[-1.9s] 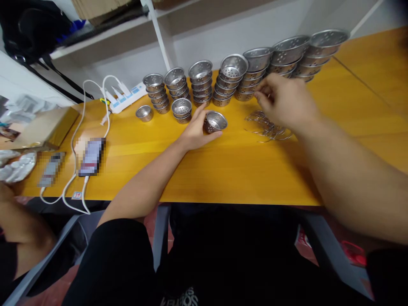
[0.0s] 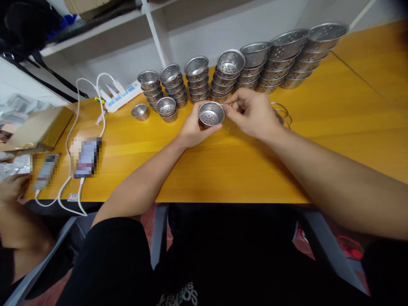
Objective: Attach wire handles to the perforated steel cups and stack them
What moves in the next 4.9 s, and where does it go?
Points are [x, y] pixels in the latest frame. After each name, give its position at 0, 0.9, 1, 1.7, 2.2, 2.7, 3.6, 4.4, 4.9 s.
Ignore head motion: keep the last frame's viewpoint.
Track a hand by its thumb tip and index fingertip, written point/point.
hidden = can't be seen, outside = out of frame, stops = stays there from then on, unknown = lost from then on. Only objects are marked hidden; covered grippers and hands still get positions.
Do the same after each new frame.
perforated steel cup: [211, 115] [216, 119] [216, 119] [213, 118] [212, 116] [211, 115] [162, 99] [165, 101] [165, 101]
perforated steel cup: [140, 112] [140, 112] [140, 112] [140, 112] [140, 112] [140, 112] [140, 112] [140, 112] [129, 105]
thin wire handle: [225, 111] [224, 114] [224, 114] [217, 120] [215, 120] [213, 120] hidden hidden hidden
left hand: [219, 127]/[210, 100] [226, 135]/[217, 103] [225, 135]/[217, 104] [220, 133]/[218, 109] [219, 130]/[214, 106] [220, 128]/[213, 103] [173, 104]/[155, 92] [135, 85]/[128, 92] [142, 99]/[127, 96]
right hand: [216, 106]/[218, 108] [210, 110]/[222, 113] [210, 112]/[221, 111] [215, 126]/[224, 120] [215, 119]/[218, 114] [217, 128]/[210, 125] [222, 116]/[218, 108] [222, 116]/[223, 113] [246, 105]/[242, 104]

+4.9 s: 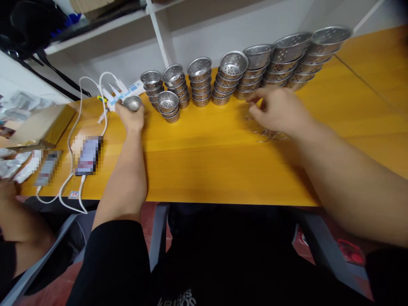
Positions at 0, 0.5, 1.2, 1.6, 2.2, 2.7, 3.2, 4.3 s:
perforated steel cup: [132, 104] [209, 119] [201, 113] [203, 116] [214, 118] stops
thin wire handle: hidden [255, 115] [248, 106] [240, 103] [227, 115] [225, 116] [221, 120] [216, 123]
left hand: [144, 98]/[129, 95] [219, 136]/[208, 106] [209, 125]/[201, 102] [216, 129]/[203, 107] [227, 132]/[216, 103] [228, 129]/[216, 105] [224, 129]/[215, 114] [224, 132]/[216, 113]
right hand: [248, 106]/[244, 105] [255, 117]/[261, 121] [255, 107]/[250, 107] [238, 104]/[234, 103] [216, 111]/[217, 112] [220, 111]/[217, 112] [212, 114]/[215, 119] [213, 125]/[219, 122]

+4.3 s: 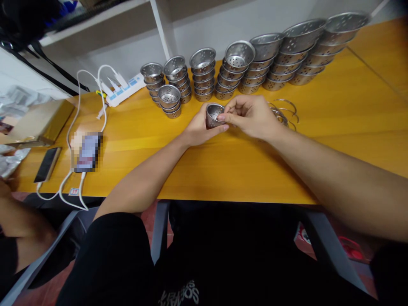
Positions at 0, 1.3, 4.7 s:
perforated steel cup: [215, 115] [182, 89] [169, 91]
tall stack of steel cups: [154, 84] [154, 84] [148, 90]
perforated steel cup: [152, 71] [152, 71] [142, 78]
left hand: [227, 128]/[219, 109] [196, 103]/[175, 73] [149, 94]/[136, 89]
right hand: [216, 121]/[222, 118] [229, 112]/[222, 101] [223, 118]/[222, 120]

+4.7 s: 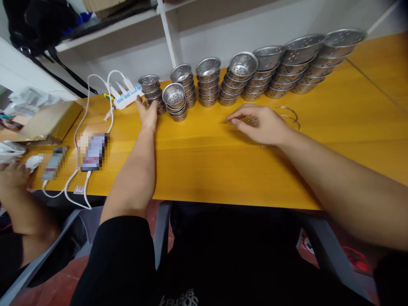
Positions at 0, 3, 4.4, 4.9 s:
perforated steel cup: [173, 95] [173, 95] [163, 93] [155, 89]
short stack of steel cups: [177, 108] [177, 108] [165, 102] [157, 102]
tall stack of steel cups: [154, 94] [173, 129] [183, 109] [183, 109]
perforated steel cup: [149, 82] [168, 118] stops
left hand: [155, 98]/[142, 93] [184, 114]/[178, 100] [163, 111]/[158, 100] [158, 108]/[150, 100]

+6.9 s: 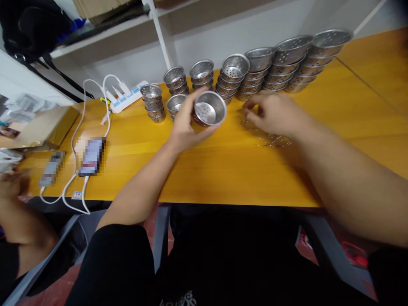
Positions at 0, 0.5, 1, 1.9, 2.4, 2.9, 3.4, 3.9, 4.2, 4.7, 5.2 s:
perforated steel cup: [209, 110] [216, 119] [217, 112] [219, 115] [219, 117] [220, 113] [218, 116] stops
thin wire handle: hidden [251, 118] [249, 115] [232, 113] [234, 112] [235, 112] [234, 113] [236, 112] [234, 114] [231, 115] [227, 118]
left hand: [217, 127]/[206, 93] [222, 131]/[215, 111] [225, 124]/[217, 103] [229, 128]/[222, 105] [231, 132]/[222, 107] [229, 125]/[224, 102] [230, 132]/[222, 106] [229, 127]/[223, 104] [231, 132]/[223, 108] [235, 131]/[225, 110] [229, 131]/[224, 112]
right hand: [240, 116]/[241, 113] [256, 117]/[250, 118] [256, 113]/[251, 115] [225, 110]/[222, 110] [233, 107]/[226, 108] [226, 106]/[225, 109] [227, 108]/[225, 110] [227, 105]/[226, 109] [225, 111]/[226, 111] [220, 111]/[227, 110] [227, 121]/[230, 119]

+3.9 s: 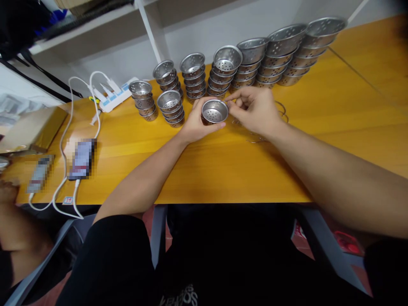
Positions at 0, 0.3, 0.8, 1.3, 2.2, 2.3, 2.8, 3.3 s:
thin wire handle: [229, 108] [228, 111] [225, 111] [220, 115] [216, 121] stops
right hand: [220, 101]/[219, 105] [218, 107]/[219, 108] [213, 108]/[220, 107] [220, 118]/[223, 116] [216, 126]/[222, 119] [216, 126]/[222, 119] [215, 128]/[222, 122] [217, 128]/[220, 118]

